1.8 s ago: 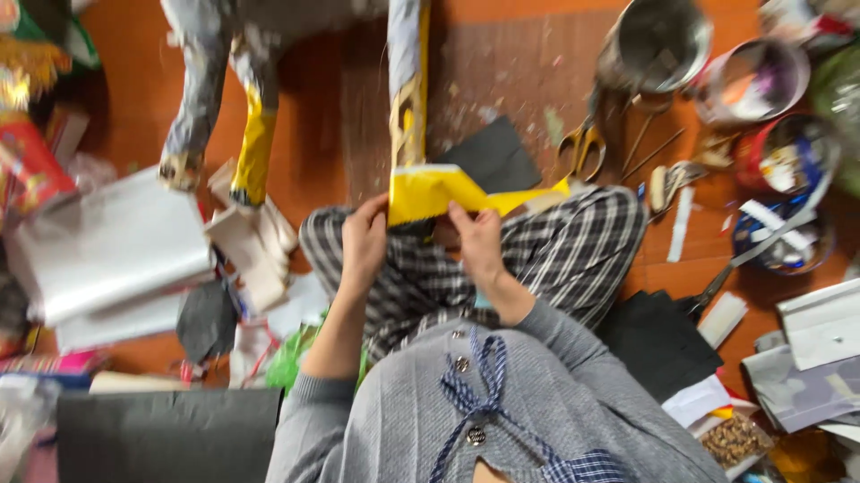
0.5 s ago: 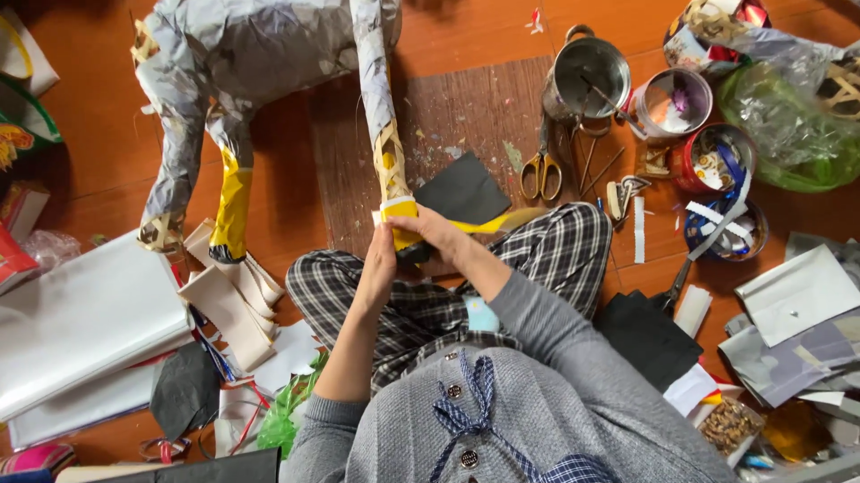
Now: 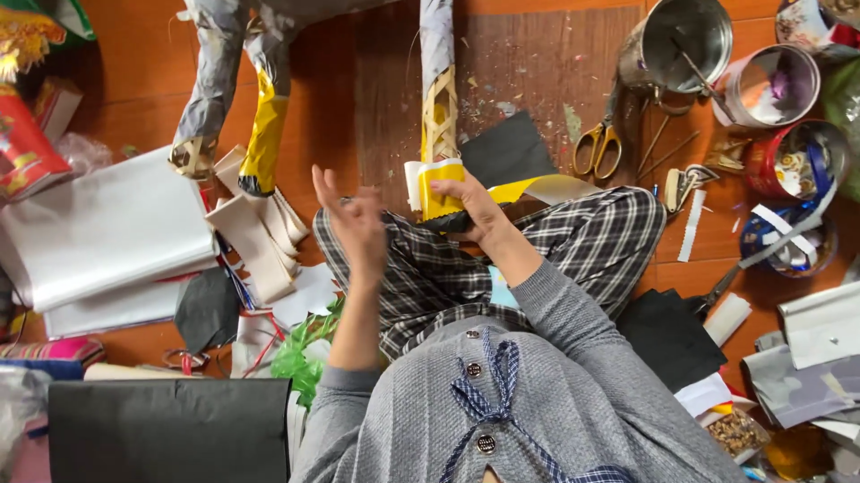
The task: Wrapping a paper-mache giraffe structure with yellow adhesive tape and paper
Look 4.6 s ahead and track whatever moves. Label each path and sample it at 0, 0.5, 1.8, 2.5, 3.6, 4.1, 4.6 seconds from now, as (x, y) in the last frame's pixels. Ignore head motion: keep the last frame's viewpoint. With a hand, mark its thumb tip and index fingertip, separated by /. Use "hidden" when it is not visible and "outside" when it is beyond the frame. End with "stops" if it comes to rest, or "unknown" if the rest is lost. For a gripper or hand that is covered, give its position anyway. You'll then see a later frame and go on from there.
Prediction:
paper-mache giraffe frame: (302, 13) (306, 23) (278, 96) (278, 96) (292, 66) outside outside
yellow paper strip with white backing: (470, 188) (468, 185) (446, 184) (385, 104) (456, 134) (482, 149) (490, 159)
left hand: (368, 192)/(329, 174) (424, 209)/(413, 186) (419, 194)/(425, 197) (445, 125)/(437, 110) (479, 158)/(461, 152) (479, 163)/(461, 157) (450, 138)/(461, 149)
right hand: (426, 187)/(434, 168) (427, 173)/(442, 152) (427, 179)/(429, 164) (420, 191)/(444, 146) (492, 167)/(506, 161) (544, 175)/(532, 182) (446, 139)/(461, 131)

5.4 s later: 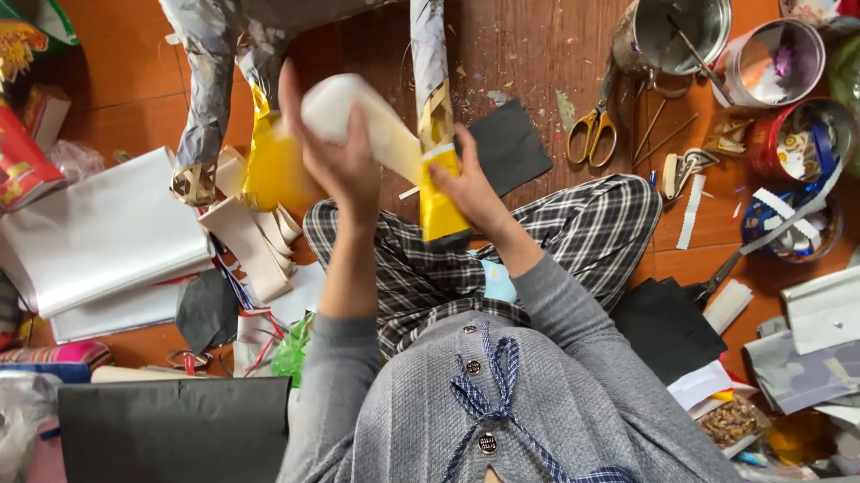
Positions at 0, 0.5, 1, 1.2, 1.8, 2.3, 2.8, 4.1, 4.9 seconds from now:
paper-mache giraffe frame: (296, 20) (278, 45) (276, 50) (272, 48) (274, 30) (286, 27) (290, 24) outside (281, 14)
yellow paper strip with white backing: (376, 134) (478, 138) (444, 152) (429, 171) (430, 169) (449, 133) (438, 171) stops
thin glue stick: (685, 43) (685, 43) (685, 43) (685, 43) (685, 43) (685, 43) (685, 43) (698, 41) (482, 105)
left hand: (368, 108)/(321, 101) (463, 147)/(400, 103) (465, 163)/(414, 130) (467, 167)/(412, 123) (425, 79)/outside (471, 130)/(427, 108) (459, 138)/(420, 114) (417, 101)/(433, 113) (442, 126)/(404, 83)
right hand: (424, 172)/(446, 130) (465, 148)/(471, 173) (444, 140)/(450, 121) (412, 134)/(417, 131) (418, 143)/(446, 95) (460, 110)/(475, 138) (456, 120)/(452, 117) (675, 94)/(673, 88) (531, 101)/(522, 99)

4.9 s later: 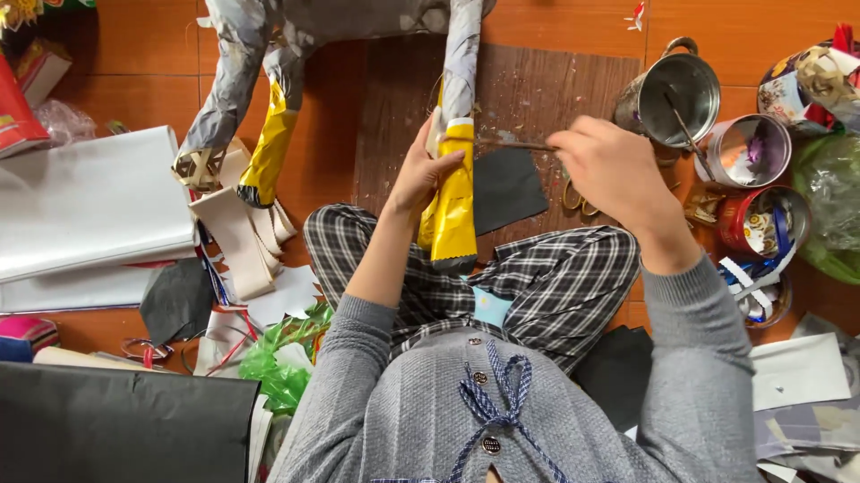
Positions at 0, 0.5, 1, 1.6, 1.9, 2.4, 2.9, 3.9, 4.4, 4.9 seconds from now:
paper-mache giraffe frame: (329, 24) (337, 20) outside outside outside (402, 12) (417, 11) stops
yellow paper strip with white backing: (454, 195) (455, 196) (460, 195) (467, 186) (462, 177) (462, 193) (453, 186) stops
thin glue stick: (521, 145) (489, 115) hidden hidden hidden (673, 139) stops
folded white-backed paper strip: (231, 248) (231, 248) (231, 248) (231, 248) (231, 248) (231, 248) (231, 248) (205, 283) (202, 321) (202, 321)
long white-backed paper strip: hidden hidden hidden hidden hidden hidden hidden hidden (226, 239) (206, 249)
left hand: (470, 155)/(438, 110) (464, 157)/(446, 113) (465, 151)/(445, 108) (479, 135)/(462, 102) (471, 127)/(454, 77) (474, 129)/(461, 65) (270, 236)/(254, 225) (237, 325)/(203, 330) (263, 290)/(253, 257) (198, 285)/(191, 275)
right hand: (561, 149)/(552, 145) (557, 105)/(537, 106) (485, 154)/(486, 141) (565, 133)/(541, 140) (640, 113)/(621, 105) (647, 185)/(633, 174) (629, 185)/(618, 180) (611, 193)/(606, 187) (605, 196)/(600, 192) (487, 251)/(483, 254)

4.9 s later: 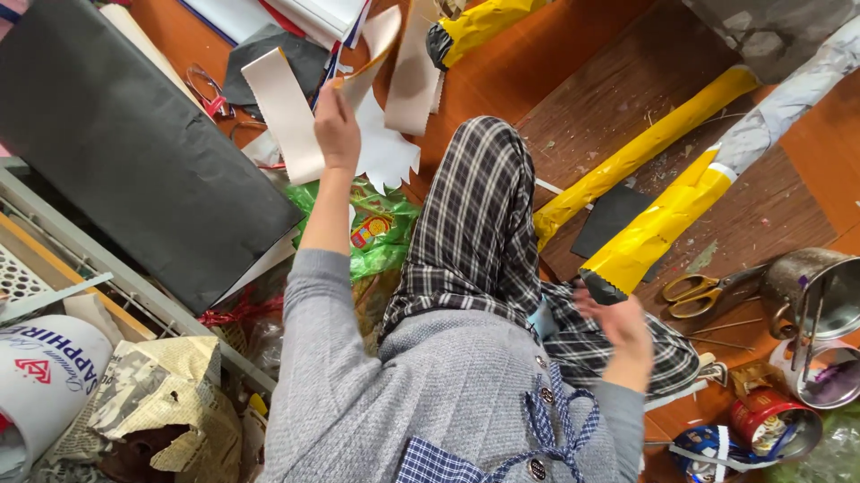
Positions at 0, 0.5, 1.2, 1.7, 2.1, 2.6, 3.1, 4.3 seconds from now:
long yellow strip with white backing: (365, 64) (485, 203) (553, 291) outside outside (745, 469) outside (628, 364)
long white-backed paper strip: (365, 64) (458, 179) (482, 231) (779, 407) (703, 393) (728, 377) outside (654, 466)
left hand: (339, 95)/(341, 80) (451, 244)/(458, 233) (473, 256)/(478, 202) (718, 421)/(717, 425) (718, 388)/(700, 373) (663, 392)/(672, 379) (650, 434)/(700, 432) (583, 305)/(590, 294)
right hand: (597, 285)/(583, 280) (496, 197)/(478, 173) (518, 237)/(537, 213) outside (700, 445)/(716, 448) (716, 443)/(807, 464) outside (633, 323)/(627, 320)

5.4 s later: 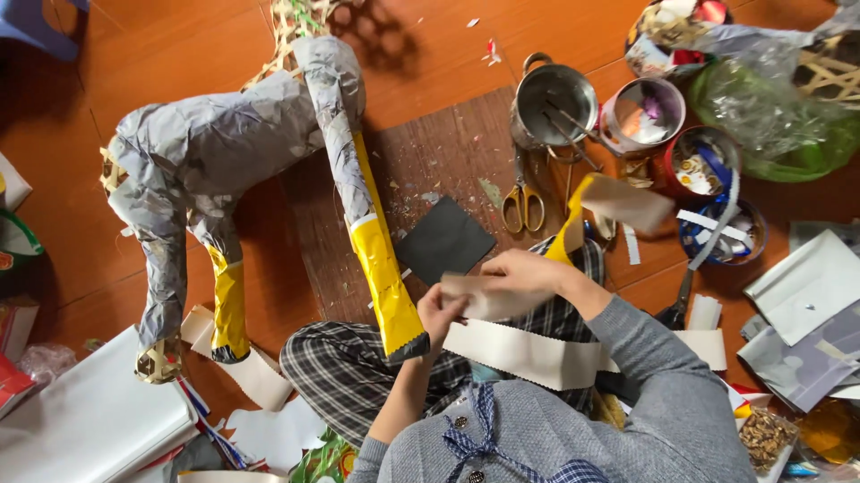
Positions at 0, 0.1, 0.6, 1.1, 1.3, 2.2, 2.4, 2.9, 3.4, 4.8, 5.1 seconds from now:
paper-mache giraffe frame: (228, 141) (228, 141) (228, 141) (228, 141) (228, 141) (228, 141) (228, 141) (228, 141) (246, 160) (242, 172) (242, 176)
yellow paper strip with white backing: (384, 282) (384, 282) (384, 282) (384, 282) (384, 282) (384, 282) (384, 282) (381, 251) (397, 234) (392, 275) (394, 279)
long yellow strip with white backing: (490, 295) (481, 299) (619, 359) (492, 337) (501, 320) (537, 135) (566, 226) stops
left hand: (465, 300)/(455, 291) (456, 298)/(448, 296) (445, 329)/(442, 330) (444, 328)/(453, 325) (399, 334)/(398, 318) (340, 305)/(342, 302) (345, 307)/(346, 303) (348, 266)/(362, 253) (394, 243)/(352, 227) (369, 246)/(339, 225) (374, 234)/(357, 213)
right hand: (484, 294)/(494, 288) (515, 313)/(511, 292) (800, 381)/(806, 381) (504, 331)/(492, 299) (493, 276)/(488, 283) (510, 101)/(521, 108) (508, 108)/(522, 96) (401, 218)/(392, 223) (423, 223)/(427, 211) (358, 223)/(363, 218) (373, 207)/(358, 217)

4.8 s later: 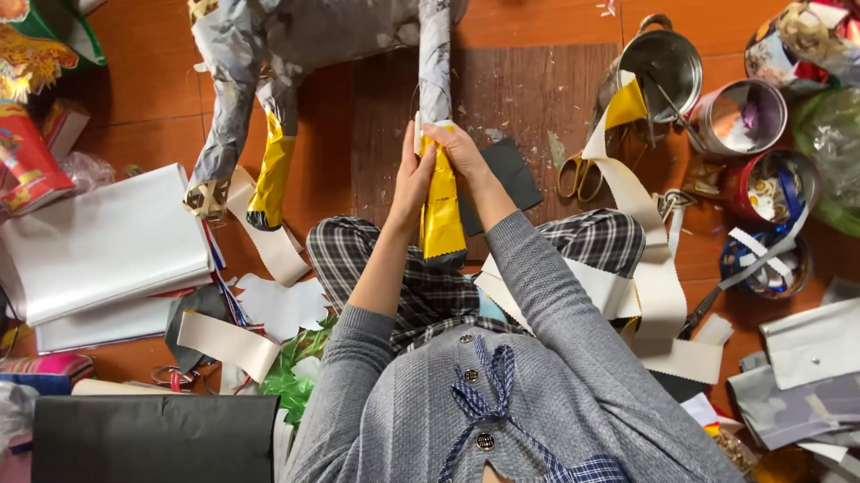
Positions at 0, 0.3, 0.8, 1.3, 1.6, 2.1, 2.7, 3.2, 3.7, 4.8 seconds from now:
paper-mache giraffe frame: (329, 34) (331, 36) (339, 10) outside (330, 6) (329, 36) (331, 32) stops
yellow paper strip with white backing: (441, 188) (442, 192) (442, 196) (439, 188) (445, 186) (446, 202) stops
long yellow strip with white backing: (629, 190) (629, 190) (642, 156) (605, 132) (606, 147) (429, 119) (457, 109) (475, 109) (470, 98) (476, 102)
left hand: (430, 150)/(406, 120) (437, 142)/(426, 116) (419, 136)/(410, 119) (421, 130)/(422, 130) (421, 126)/(431, 129) (411, 125)/(416, 135) (408, 132)/(411, 141) (423, 139)/(426, 145) (421, 152)/(427, 123) (432, 112)/(434, 107)
right hand: (423, 127)/(428, 124) (447, 112)/(426, 119) (599, 62)/(611, 55) (627, 74)/(626, 79) (539, 63)/(533, 31) (440, 142)/(434, 121) (463, 108)/(479, 113) (475, 110)/(479, 121) (466, 102)/(465, 123) (486, 101)/(486, 110)

